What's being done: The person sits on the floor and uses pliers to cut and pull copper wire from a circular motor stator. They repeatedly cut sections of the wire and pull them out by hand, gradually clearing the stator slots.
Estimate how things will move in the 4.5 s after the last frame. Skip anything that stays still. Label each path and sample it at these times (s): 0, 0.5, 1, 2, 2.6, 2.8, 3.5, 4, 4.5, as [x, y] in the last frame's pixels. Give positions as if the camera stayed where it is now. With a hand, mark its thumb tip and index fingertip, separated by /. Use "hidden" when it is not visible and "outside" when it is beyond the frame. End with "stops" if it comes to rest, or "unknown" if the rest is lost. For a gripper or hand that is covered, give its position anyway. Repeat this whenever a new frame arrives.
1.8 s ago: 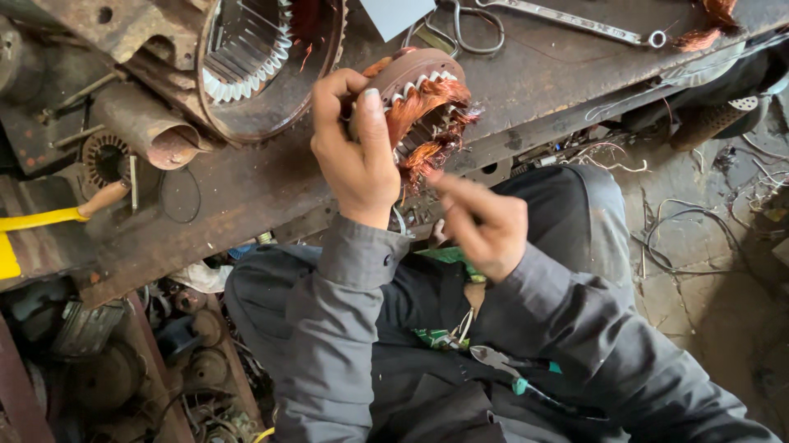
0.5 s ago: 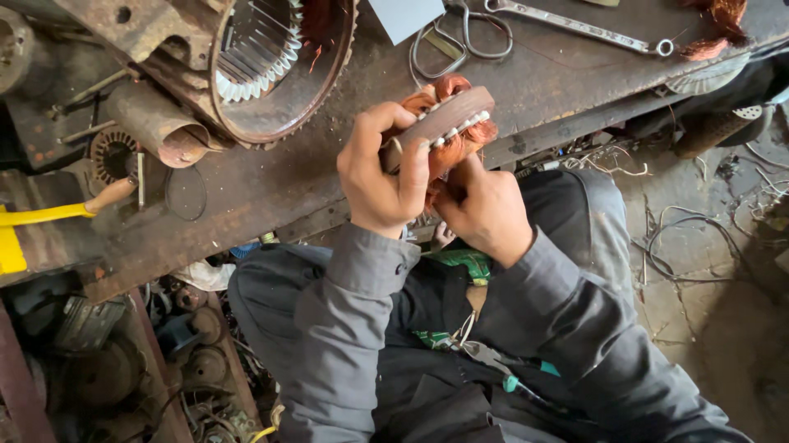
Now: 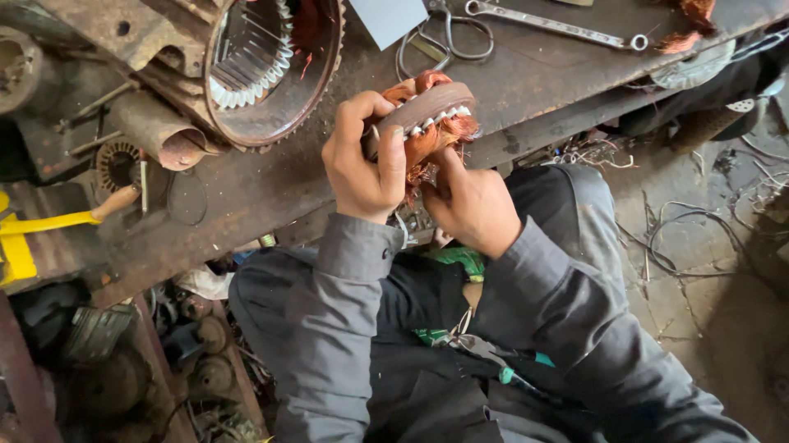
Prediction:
small motor stator with copper windings: [422, 123] [417, 127] [405, 113] [405, 103] [414, 115] [415, 115] stops
pliers with teal and black handles: [503, 361] [513, 362] [467, 261] [427, 194] [435, 202] [435, 200] [450, 210] [441, 194] [448, 197]
left hand: [395, 124]/[382, 103] [386, 121]/[374, 102] [350, 69]/[351, 72] [367, 77]/[361, 69] [383, 105]/[372, 87] [389, 104]/[376, 87] [378, 92]/[369, 76] [391, 95]/[380, 79] [399, 102]/[383, 83]
right hand: [424, 192]/[431, 152] [512, 389]/[528, 365] [471, 301]/[462, 284] [435, 232]/[417, 207] [427, 197]/[419, 221] [414, 208]/[426, 224] [450, 234]/[449, 218] [445, 231]/[423, 210] [447, 223]/[442, 217]

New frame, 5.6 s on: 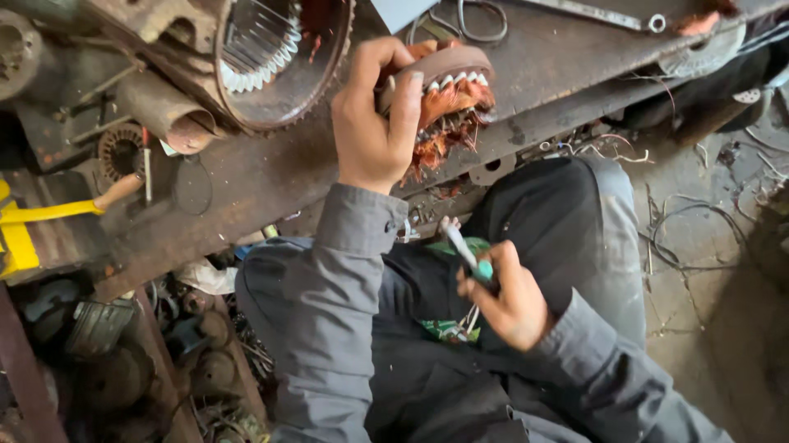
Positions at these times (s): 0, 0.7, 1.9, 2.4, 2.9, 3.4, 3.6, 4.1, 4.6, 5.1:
small motor stator with copper windings: [441, 96] [436, 92] [431, 102] [433, 100] [479, 61] [462, 49] [459, 48] [458, 42] [477, 49] [463, 61]
pliers with teal and black handles: [475, 261] [465, 202] [537, 29] [555, 38] stops
left hand: [410, 71]/[403, 59] [419, 73]/[405, 59] [409, 84]/[399, 66] [414, 68]/[410, 44] [516, 66]/outside [483, 26]/outside [491, 34]/outside [490, 29]/outside [502, 36]/[479, 5] [484, 47]/[471, 2]
right hand: [474, 285]/[473, 263] [473, 234]/[453, 212] [539, 76]/[555, 46] [469, 157]/[495, 85] [435, 217]/[434, 182] [460, 153]/[453, 118] [443, 144]/[447, 98] [450, 115]/[442, 91] [434, 146]/[435, 96] [450, 203]/[462, 182]

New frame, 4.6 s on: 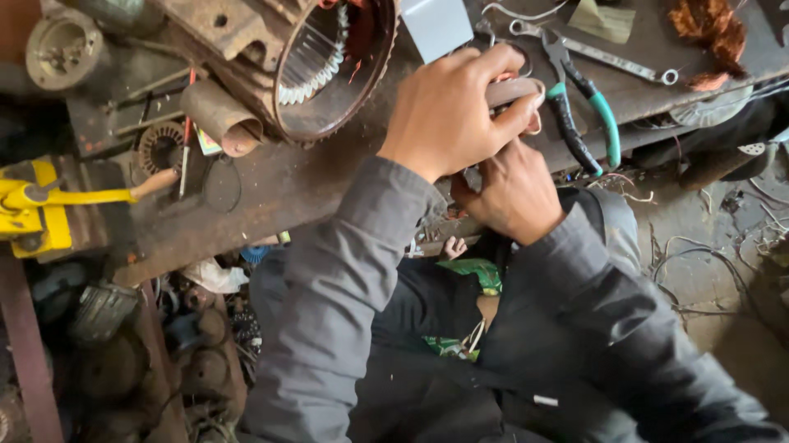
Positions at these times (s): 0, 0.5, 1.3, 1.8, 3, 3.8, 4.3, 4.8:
small motor stator with copper windings: [508, 103] [497, 114] [500, 105] [500, 98] [499, 95] [505, 96] stops
left hand: [533, 97]/[515, 68] [517, 105]/[509, 67] [523, 93]/[507, 64] [524, 84]/[505, 58] [524, 62]/[499, 59] [535, 75]/[505, 59] [530, 89]/[507, 66] [536, 85]/[508, 67]
right hand: [458, 183]/[464, 139] [469, 237]/[483, 219] [465, 182]/[458, 150] [483, 181]/[473, 148] [489, 181]/[483, 155] [474, 175]/[473, 129] [496, 203]/[477, 183] [477, 241]/[465, 207]

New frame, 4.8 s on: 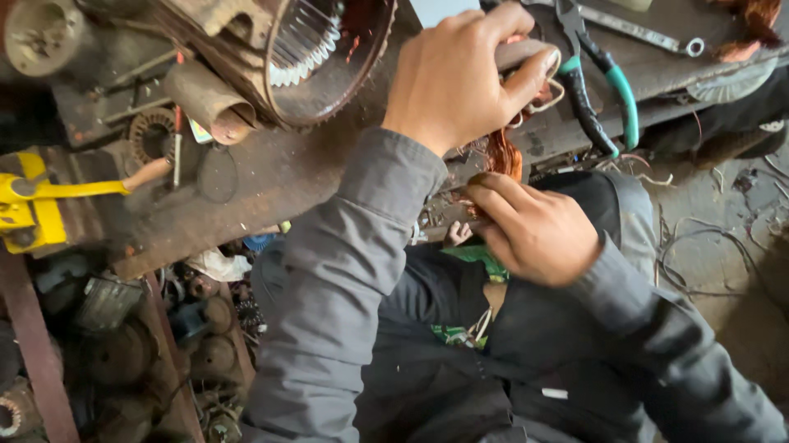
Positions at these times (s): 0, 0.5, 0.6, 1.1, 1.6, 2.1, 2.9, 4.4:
small motor stator with copper windings: [518, 74] [513, 77] [514, 80] [513, 76] [496, 71] [472, 100] [470, 173] [476, 68]
left hand: [551, 58]/[520, 39] [544, 61]/[512, 42] [545, 64]/[514, 44] [540, 63]/[519, 39] [522, 42]/[513, 14] [461, 93]/[466, 54] [504, 225]/[523, 198] [536, 45]/[486, 35]
right hand: [485, 228]/[472, 192] [459, 165]/[483, 140] [457, 163]/[476, 132] [458, 150]/[477, 120] [470, 151]/[489, 135] [473, 171]/[477, 144] [472, 173]/[478, 147] [496, 135]/[478, 143]

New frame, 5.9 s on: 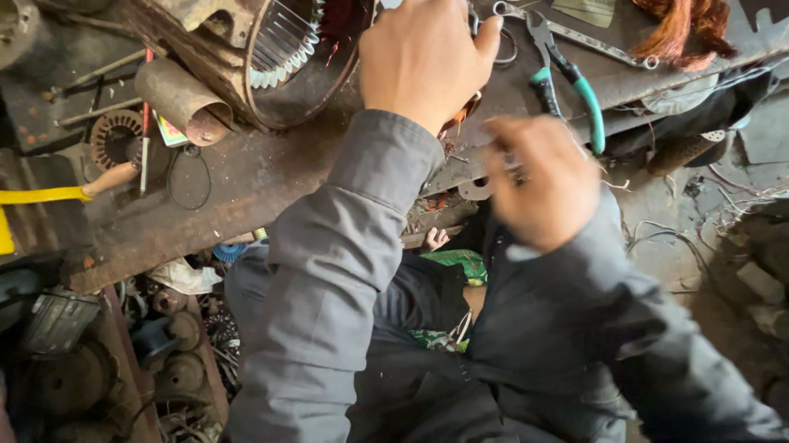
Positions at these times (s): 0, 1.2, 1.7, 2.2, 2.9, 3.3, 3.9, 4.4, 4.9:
small motor stator with copper windings: [454, 68] [456, 73] [460, 77] [457, 72] [480, 202] [506, 248] [412, 282] [401, 295] [416, 295]
looped bundle of copper wire: hidden [427, 259] [532, 210] [689, 45] [641, 11] stops
left hand: [497, 20]/[454, 26] [489, 6]/[452, 28] [486, 3]/[449, 28] [491, 33]/[455, 42] [539, 261]/[580, 245] [513, 356]/[448, 258] [386, 349]/[410, 234] [384, 354]/[406, 234] [379, 353]/[409, 234]
right hand: [487, 152]/[491, 127] [431, 266]/[456, 276] [519, 243]/[536, 236] [631, 79]/[640, 59] [539, 180]/[494, 180] [552, 201]/[506, 203] [482, 304]/[467, 233] [487, 300]/[481, 272] [495, 282]/[486, 279]

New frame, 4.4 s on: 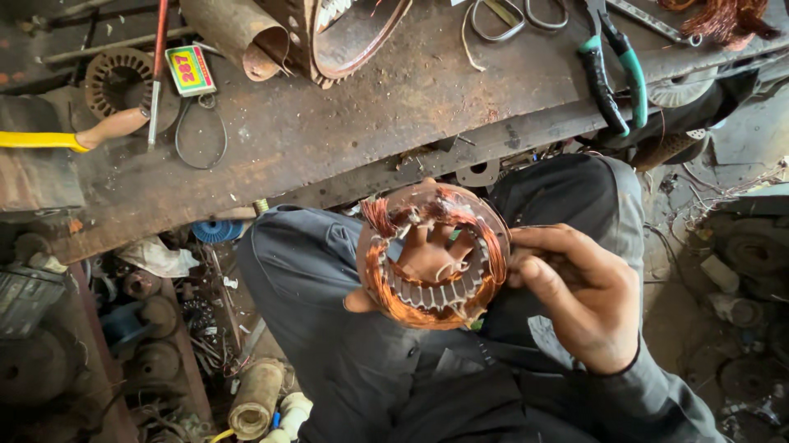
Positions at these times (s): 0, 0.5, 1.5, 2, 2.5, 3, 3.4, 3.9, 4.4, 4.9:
small motor stator with copper windings: [432, 256] [446, 258] [461, 258] [475, 262] [474, 245] [479, 240] [467, 239] [464, 243] [475, 246] [465, 239]
left hand: [417, 316]/[435, 194] [409, 316]/[437, 195] [403, 317]/[454, 197] [440, 340]/[460, 189] [485, 325]/[438, 195] [480, 316]/[443, 193] [486, 315]/[424, 199] [508, 312]/[404, 237] [514, 311]/[417, 246] [511, 302]/[408, 233]
right hand: [530, 260]/[521, 233] [535, 243]/[523, 241] [557, 222]/[558, 199] [660, 253]/[657, 244] [517, 266]/[500, 225] [529, 245]/[546, 234] [522, 233]/[539, 217] [521, 273]/[523, 257] [531, 283]/[533, 274] [549, 283]/[551, 282]

